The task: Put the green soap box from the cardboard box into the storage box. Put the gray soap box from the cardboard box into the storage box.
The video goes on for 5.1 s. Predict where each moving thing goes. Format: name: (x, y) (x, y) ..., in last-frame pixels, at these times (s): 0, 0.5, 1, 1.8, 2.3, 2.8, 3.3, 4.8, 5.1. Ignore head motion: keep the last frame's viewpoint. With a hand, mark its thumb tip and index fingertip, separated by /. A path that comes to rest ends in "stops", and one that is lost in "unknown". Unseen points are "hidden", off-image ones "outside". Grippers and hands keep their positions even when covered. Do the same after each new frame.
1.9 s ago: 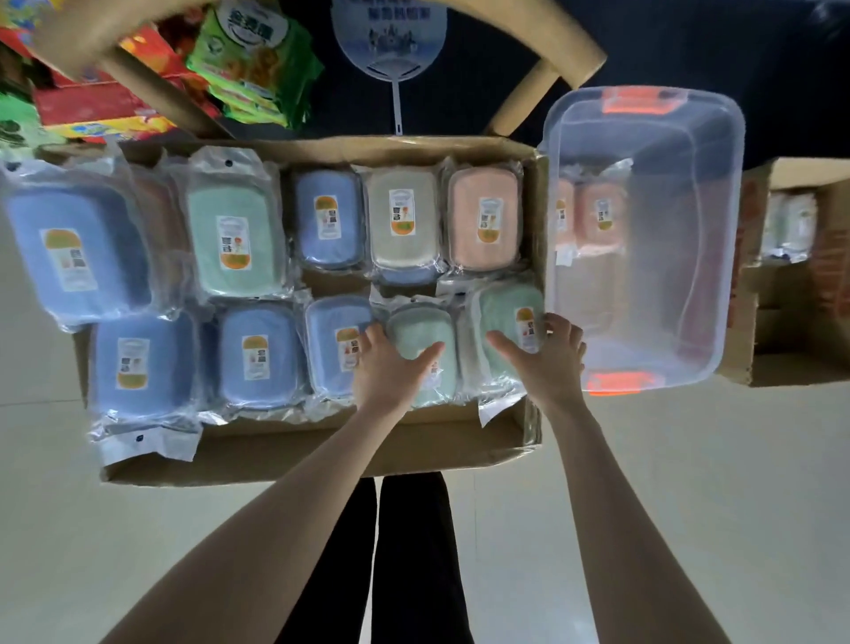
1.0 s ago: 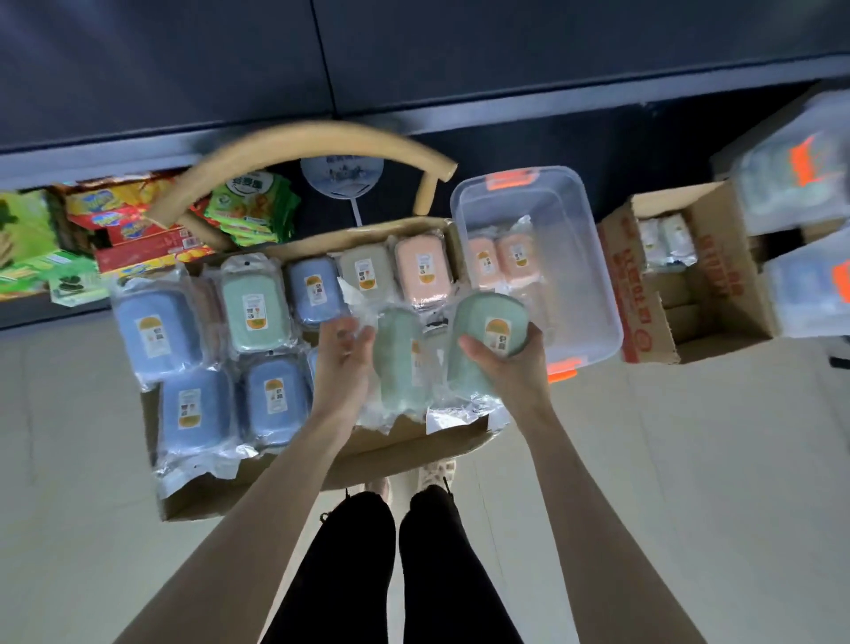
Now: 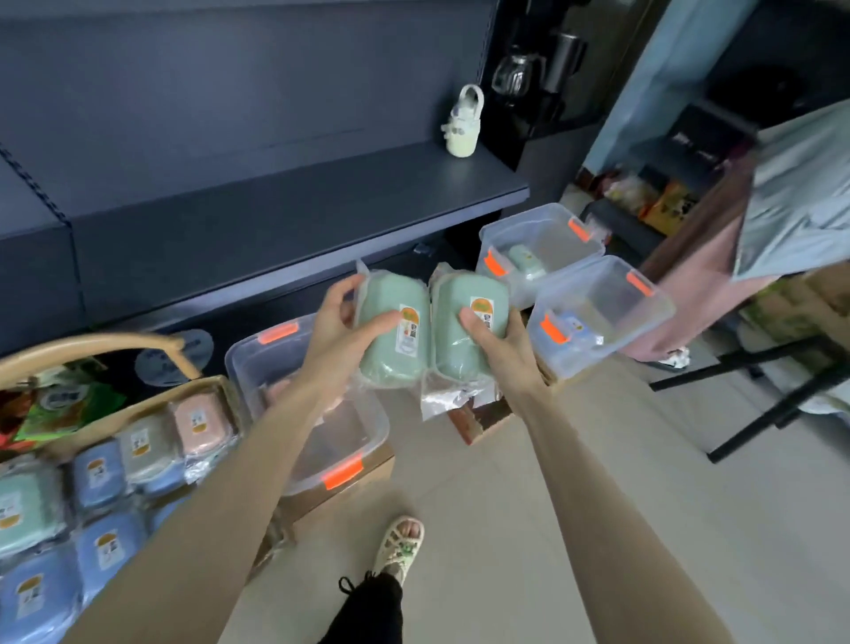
green soap box: (396, 329) (560, 199) (633, 196) (542, 232) (512, 257) (507, 259) (528, 238) hidden hidden
green soap box: (470, 325) (632, 209) (671, 192) (566, 225) (530, 246) (524, 248) (540, 232) hidden hidden
left hand: (405, 314)/(372, 275) (555, 182)/(547, 170) (634, 181)/(616, 178) (543, 223)/(524, 229) (510, 250)/(496, 257) (504, 252)/(494, 261) (524, 234)/(507, 229) (556, 26)/outside (289, 124)/(183, 6)
right hand: (459, 309)/(475, 299) (626, 198)/(638, 198) (666, 186)/(676, 182) (563, 222)/(566, 221) (529, 243)/(531, 246) (522, 247)/(523, 243) (543, 232)/(535, 219) outside (369, 56)/outside

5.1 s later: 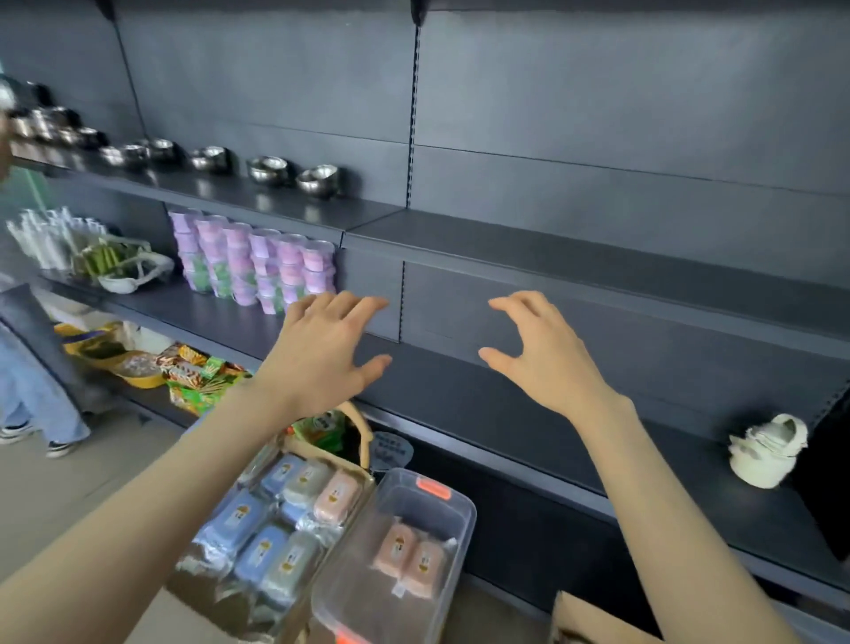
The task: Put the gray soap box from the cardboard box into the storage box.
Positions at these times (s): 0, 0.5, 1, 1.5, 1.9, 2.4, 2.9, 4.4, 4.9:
gray soap box: (307, 482) (307, 482) (307, 482) (307, 482) (307, 482) (304, 481) (292, 475) (455, 497) (690, 546)
gray soap box: (291, 564) (291, 564) (291, 564) (291, 564) (291, 564) (288, 562) (286, 549) (531, 607) outside
left hand: (389, 351)/(383, 293) (201, 361)/(206, 324) (226, 401)/(236, 382) (256, 450)/(257, 444) (289, 482)/(283, 478) (300, 484)/(288, 491) (288, 480)/(281, 482) (446, 489)/(451, 478) (691, 535)/(683, 513)
right hand: (481, 342)/(490, 294) (271, 359)/(288, 329) (269, 417)/(287, 402) (282, 461)/(299, 460) (289, 517)/(312, 521) (282, 544)/(317, 559) (285, 528)/(310, 550) (542, 574)/(597, 590) (812, 616)/(843, 620)

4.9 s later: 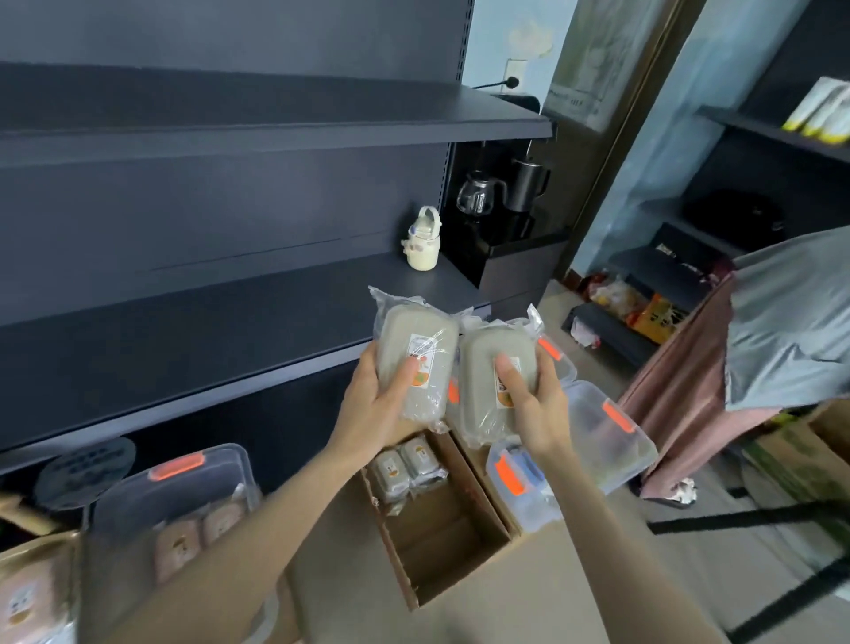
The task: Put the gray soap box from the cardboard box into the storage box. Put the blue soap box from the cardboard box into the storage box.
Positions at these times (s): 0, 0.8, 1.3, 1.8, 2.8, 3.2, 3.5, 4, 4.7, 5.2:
gray soap box: (416, 361) (404, 412) (397, 468) (392, 468) (392, 457) stops
gray soap box: (498, 381) (448, 406) (431, 457) (423, 458) (421, 447) stops
left hand: (413, 355)/(400, 337) (407, 394)/(389, 397) (399, 448)/(383, 458) (394, 453)/(380, 464) (398, 458)/(383, 459) (387, 397)/(372, 380) (390, 365)/(368, 334) (339, 417)/(300, 350) outside outside
right hand: (496, 354)/(508, 341) (443, 383)/(454, 383) (420, 434)/(429, 432) (416, 440)/(424, 434) (424, 444)/(425, 431) (417, 383)/(412, 367) (429, 336)/(420, 310) (423, 376)/(402, 321) outside outside

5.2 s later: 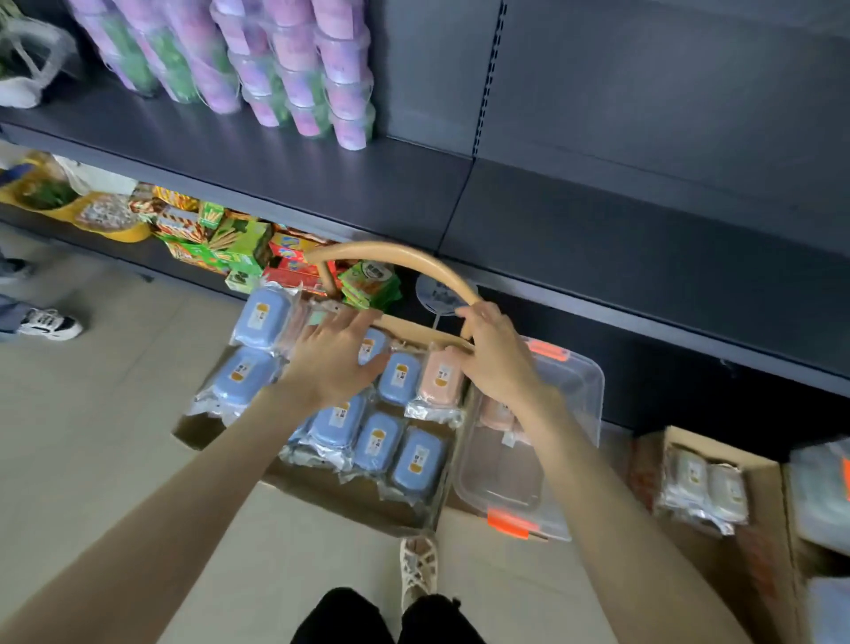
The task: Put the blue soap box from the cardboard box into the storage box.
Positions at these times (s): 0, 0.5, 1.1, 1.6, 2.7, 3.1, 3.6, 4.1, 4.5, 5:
blue soap box: (337, 418) (337, 418) (339, 412) (339, 414) (413, 413) outside outside outside outside outside
blue soap box: (377, 442) (377, 442) (378, 440) (372, 451) (502, 475) outside outside outside outside outside
left hand: (384, 349)/(376, 307) (337, 395)/(334, 379) (346, 417)/(318, 401) (343, 414)/(322, 407) (412, 425)/(411, 399) outside/(712, 602) outside outside outside outside
right hand: (448, 340)/(456, 305) (379, 385)/(396, 372) (372, 426)/(401, 433) (365, 431)/(378, 449) (501, 460)/(547, 462) outside outside unknown

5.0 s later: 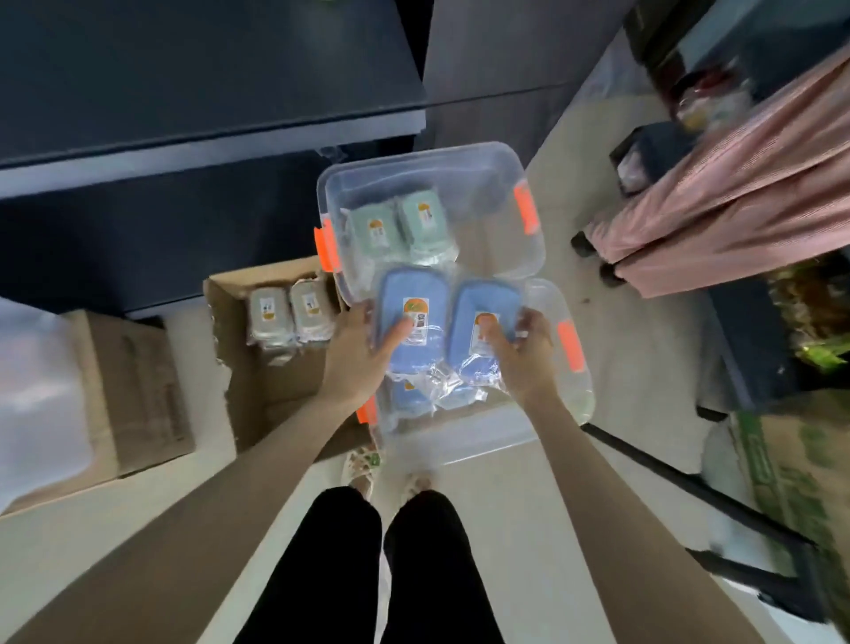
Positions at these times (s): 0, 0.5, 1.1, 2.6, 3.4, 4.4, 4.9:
blue soap box: (413, 320) (419, 366) (410, 371) stops
blue soap box: (485, 329) (465, 360) (452, 361) (454, 370) stops
left hand: (410, 314)/(391, 309) (416, 364)/(396, 368) (404, 371)/(388, 367) unknown
right hand: (479, 317)/(505, 315) (457, 352)/(477, 337) (445, 352)/(460, 340) unknown

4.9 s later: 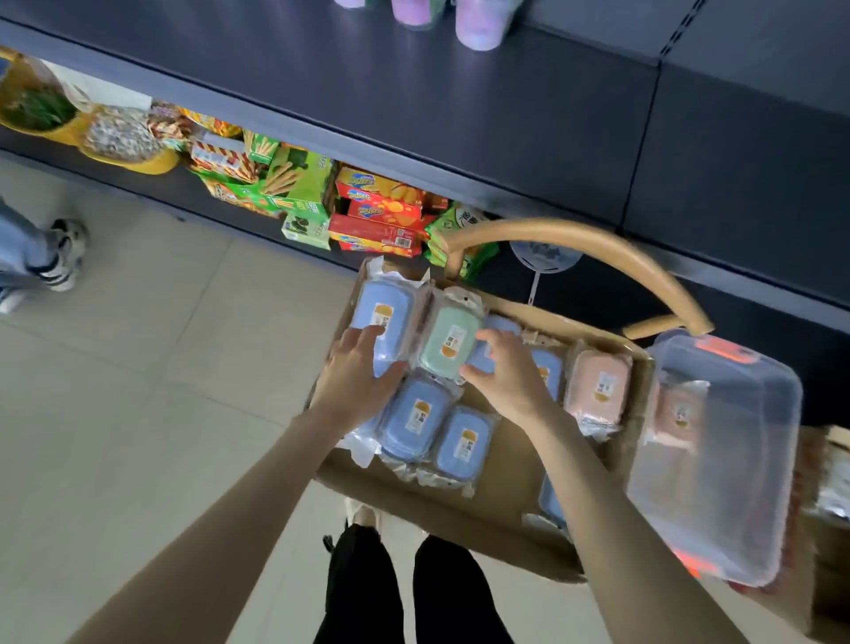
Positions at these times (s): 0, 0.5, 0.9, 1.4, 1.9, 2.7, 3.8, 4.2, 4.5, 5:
blue soap box: (381, 319) (382, 317) (400, 341) (422, 379) (460, 415) outside outside outside outside outside
blue soap box: (367, 400) (367, 400) (367, 400) (362, 390) (382, 395) outside outside outside outside outside
left hand: (399, 358)/(379, 323) (383, 336)/(358, 307) (392, 343)/(374, 330) (368, 381)/(344, 377) (376, 377)/(362, 371) outside unknown
right hand: (459, 362)/(474, 333) (430, 345)/(450, 334) (412, 329)/(424, 333) (434, 369)/(440, 357) (478, 393)/(484, 391) outside unknown

